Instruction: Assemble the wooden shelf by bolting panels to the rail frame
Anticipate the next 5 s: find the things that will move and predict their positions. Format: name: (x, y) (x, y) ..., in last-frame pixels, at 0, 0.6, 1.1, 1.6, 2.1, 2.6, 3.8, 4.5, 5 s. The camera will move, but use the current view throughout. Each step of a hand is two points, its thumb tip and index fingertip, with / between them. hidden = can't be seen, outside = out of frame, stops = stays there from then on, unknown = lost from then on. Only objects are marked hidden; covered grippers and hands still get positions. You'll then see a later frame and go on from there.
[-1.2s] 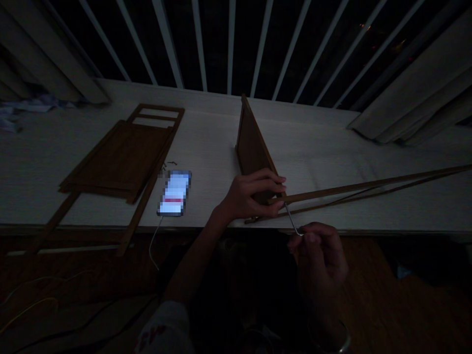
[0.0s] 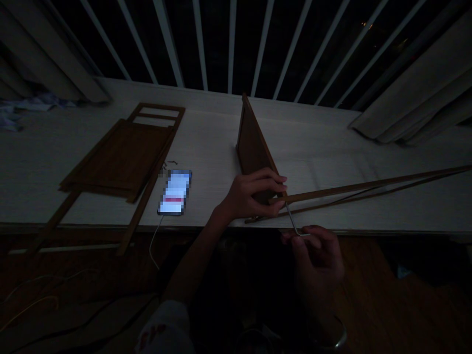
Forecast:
right hand: (295, 238)/(305, 233) (295, 236)/(308, 231) (295, 234)/(304, 235) (292, 235)/(302, 236) (292, 235)/(299, 237) (290, 235)/(296, 238) (289, 235)/(293, 240) (289, 234)/(291, 242) (290, 234)/(289, 244)

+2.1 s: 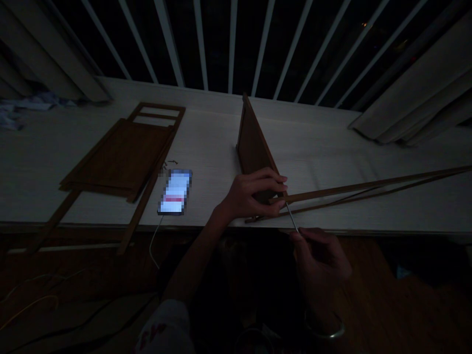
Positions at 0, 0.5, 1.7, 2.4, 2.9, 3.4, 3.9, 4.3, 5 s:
right hand: (292, 235)/(300, 237) (290, 234)/(297, 238) (290, 234)/(294, 239) (290, 234)/(291, 241) (291, 234)/(290, 243) (293, 232)/(291, 246) (295, 231)/(291, 242) (294, 233)/(292, 238) (293, 234)/(293, 231)

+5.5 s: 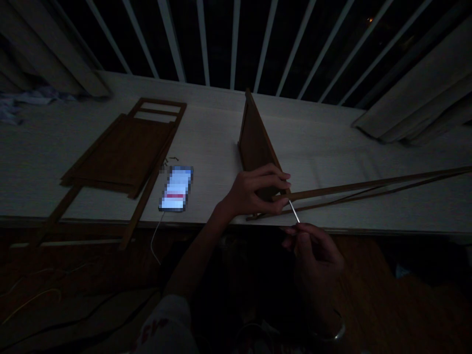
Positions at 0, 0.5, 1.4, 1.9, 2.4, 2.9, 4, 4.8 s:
right hand: (298, 234)/(295, 228) (290, 240)/(290, 230) (293, 237)/(290, 233) (293, 236)/(289, 233) (293, 235)/(291, 233) (288, 236)/(290, 230) (288, 235)/(291, 233) (289, 231)/(290, 235)

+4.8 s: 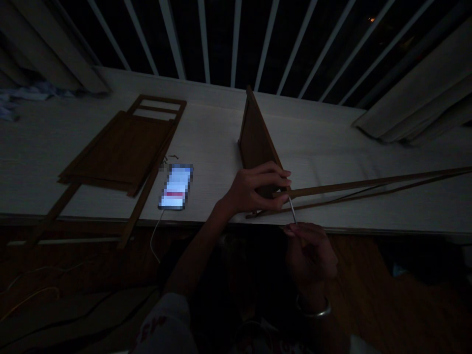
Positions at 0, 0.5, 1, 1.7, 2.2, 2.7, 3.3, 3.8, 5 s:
right hand: (290, 230)/(291, 234) (289, 236)/(292, 230) (288, 229)/(282, 242) (291, 228)/(290, 252) (291, 226)/(294, 251) (289, 227)/(293, 252) (288, 229)/(292, 253) (288, 229)/(292, 251) (296, 219)/(297, 256)

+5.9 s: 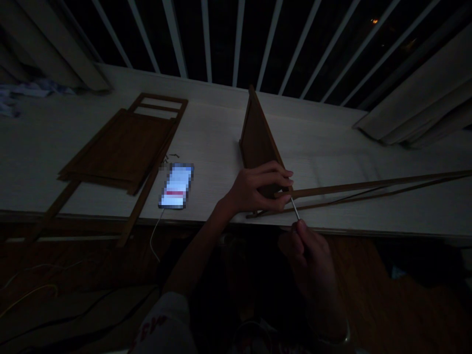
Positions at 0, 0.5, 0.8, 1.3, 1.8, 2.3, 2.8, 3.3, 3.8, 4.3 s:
metal hex key: (296, 209) (295, 210) (295, 209) (295, 209) (295, 209) (296, 208) (297, 217) (263, 220) (252, 224) (249, 225)
left hand: (288, 201)/(292, 188) (290, 201)/(293, 190) (288, 199)/(293, 188) (288, 199)/(291, 188) (288, 198)/(292, 188) (288, 199)/(291, 188) (288, 198)/(291, 188) (288, 198)/(291, 188) (287, 199)/(292, 188) (274, 195)/(280, 187)
right hand: (298, 221)/(301, 254) (294, 222)/(299, 251) (295, 220)/(302, 251) (293, 221)/(303, 250) (293, 223)/(301, 250) (297, 220)/(303, 251) (296, 229)/(298, 258) (263, 229)/(261, 248) (250, 229)/(241, 237) (248, 231)/(241, 241)

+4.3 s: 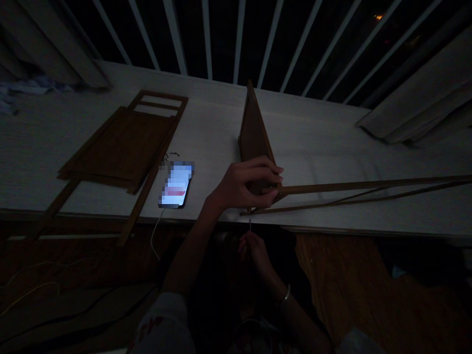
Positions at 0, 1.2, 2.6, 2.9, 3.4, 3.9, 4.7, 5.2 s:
right hand: (249, 230)/(242, 240) (246, 228)/(245, 243) (249, 228)/(245, 239) (247, 229)/(243, 239) (248, 229)/(240, 231) stops

